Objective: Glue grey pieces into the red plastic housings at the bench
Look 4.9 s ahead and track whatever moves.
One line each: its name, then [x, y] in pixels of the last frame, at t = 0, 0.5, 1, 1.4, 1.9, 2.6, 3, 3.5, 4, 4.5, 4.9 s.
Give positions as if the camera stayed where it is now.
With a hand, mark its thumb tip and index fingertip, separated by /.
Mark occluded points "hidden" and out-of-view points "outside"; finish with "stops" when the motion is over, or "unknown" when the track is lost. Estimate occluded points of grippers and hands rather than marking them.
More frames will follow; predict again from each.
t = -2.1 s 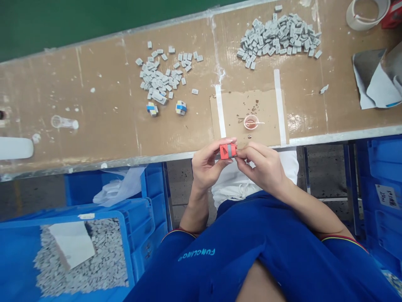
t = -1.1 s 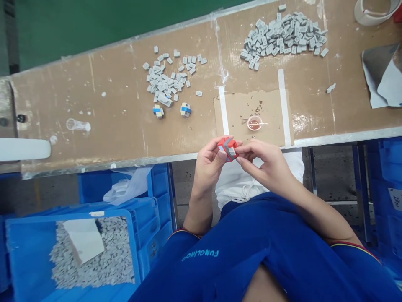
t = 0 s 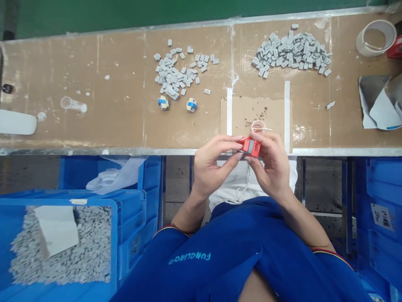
red plastic housing: [251, 147] [253, 150] [255, 152] [258, 151] [259, 149] [264, 169] [267, 194] [277, 227] [268, 198] [258, 176] [253, 168]
left hand: [243, 156]/[246, 148] [248, 159]/[246, 154] [248, 162]/[251, 158] [252, 158]/[254, 155] [256, 157]/[255, 154] [261, 180]/[259, 179] [259, 201]/[261, 199] [267, 230]/[266, 229] [278, 228]/[275, 184] [265, 196]/[269, 163] [261, 185]/[261, 162]
right hand: [247, 156]/[247, 134] [249, 157]/[246, 140] [251, 161]/[247, 143] [253, 158]/[252, 141] [254, 159]/[255, 139] [259, 180]/[264, 160] [259, 205]/[262, 183] [267, 239]/[272, 220] [274, 209]/[270, 181] [267, 183]/[260, 182] [259, 176]/[258, 181]

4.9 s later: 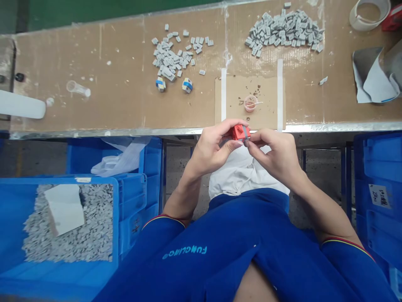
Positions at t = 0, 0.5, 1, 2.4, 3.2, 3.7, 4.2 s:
red plastic housing: [241, 133] [234, 135] [233, 135] [226, 136] [251, 140] [251, 143] [255, 141]
left hand: [248, 145]/[249, 127] [241, 141]/[241, 127] [240, 137]/[240, 135] [223, 138]/[230, 130] [245, 147]/[247, 141] [249, 150]/[248, 147] [255, 160]/[251, 129]
right hand: [248, 142]/[247, 148] [238, 143]/[236, 146] [233, 145]/[238, 149] [232, 153]/[236, 138] [249, 149]/[246, 127] [250, 151]/[242, 132] [259, 149]/[254, 131]

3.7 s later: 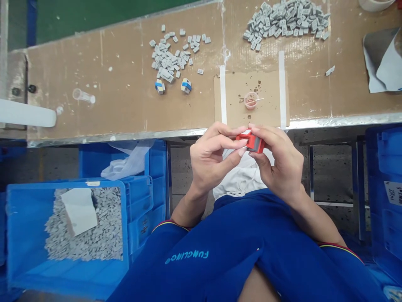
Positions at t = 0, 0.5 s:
left hand: [250, 151]/[249, 147] [257, 161]/[251, 127]
right hand: [251, 151]/[242, 131] [261, 149]/[256, 129]

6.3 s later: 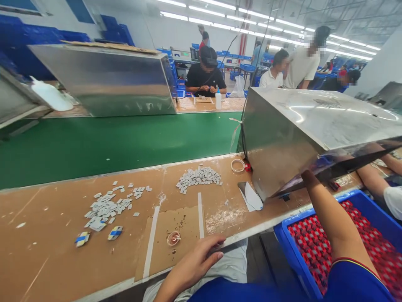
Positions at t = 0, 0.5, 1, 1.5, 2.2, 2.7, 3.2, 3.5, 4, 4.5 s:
red plastic housing: hidden hidden hidden [130, 202] [116, 244] [146, 264] [151, 261] [156, 261] stops
bunch of red plastic housings: hidden [327, 200] [163, 201] stops
thin glue applicator stick: [176, 239] [176, 239] [176, 239] [176, 239] [176, 239] [176, 242] [181, 234] [181, 236] [163, 253] [175, 241]
left hand: [221, 255]/[225, 242] outside/[216, 298] outside [132, 208]/[134, 195] [96, 247]/[121, 230] [141, 272]/[155, 253] [153, 267]/[153, 253] [158, 265]/[158, 251] [159, 265]/[162, 249] [158, 265]/[161, 250]

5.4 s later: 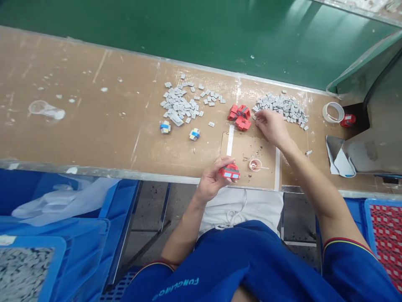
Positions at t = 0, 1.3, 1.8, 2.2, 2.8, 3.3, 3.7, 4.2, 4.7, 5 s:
red plastic housing: [230, 173] [241, 182] [242, 194] [244, 201] [238, 201] [236, 201] [231, 201] [230, 199] [243, 193] [291, 206]
small grey plastic piece: [254, 117] [250, 181] [250, 193] [252, 196] [246, 198] [243, 201] [239, 199] [237, 197] [249, 191] [297, 208]
left hand: [230, 182]/[234, 162] [248, 188]/[247, 171] [248, 202]/[250, 187] [248, 212]/[253, 196] [241, 209]/[247, 193] [238, 210]/[244, 196] [233, 208]/[237, 195] [233, 207]/[236, 194] [241, 194]/[244, 190] [293, 209]/[286, 200]
right hand: [259, 124]/[253, 121] [253, 182]/[248, 189] [250, 198]/[248, 199] [251, 203]/[255, 211] [247, 204]/[244, 206] [242, 204]/[243, 211] [239, 206]/[237, 209] [237, 203]/[239, 210] [251, 198]/[252, 202] [306, 216]/[293, 216]

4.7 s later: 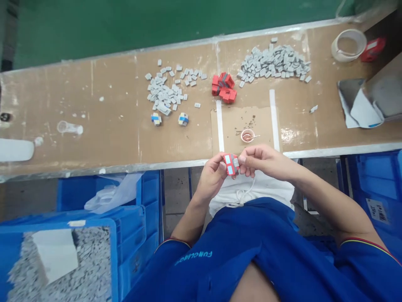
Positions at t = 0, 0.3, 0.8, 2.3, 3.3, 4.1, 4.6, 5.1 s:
red plastic housing: [231, 164] [281, 168] [267, 167] hidden hidden hidden hidden hidden
red plastic housing: [228, 96] [228, 96] [228, 96] [228, 96] [224, 142] [232, 149] [233, 149] [227, 149]
thin glue applicator stick: [252, 137] [252, 137] [252, 137] [252, 137] [253, 129] [241, 138] [244, 138] [249, 132]
small grey plastic piece: [236, 162] [288, 169] [274, 164] hidden hidden hidden hidden hidden
left hand: [225, 165]/[236, 163] [280, 169]/[280, 164] [263, 154]/[264, 167] [233, 100]/[232, 95] [225, 149]/[230, 133] [238, 154]/[235, 144] [238, 153]/[235, 143] [232, 152]/[231, 142]
right hand: [234, 166]/[242, 172] [294, 174]/[286, 179] [277, 159]/[273, 173] unknown

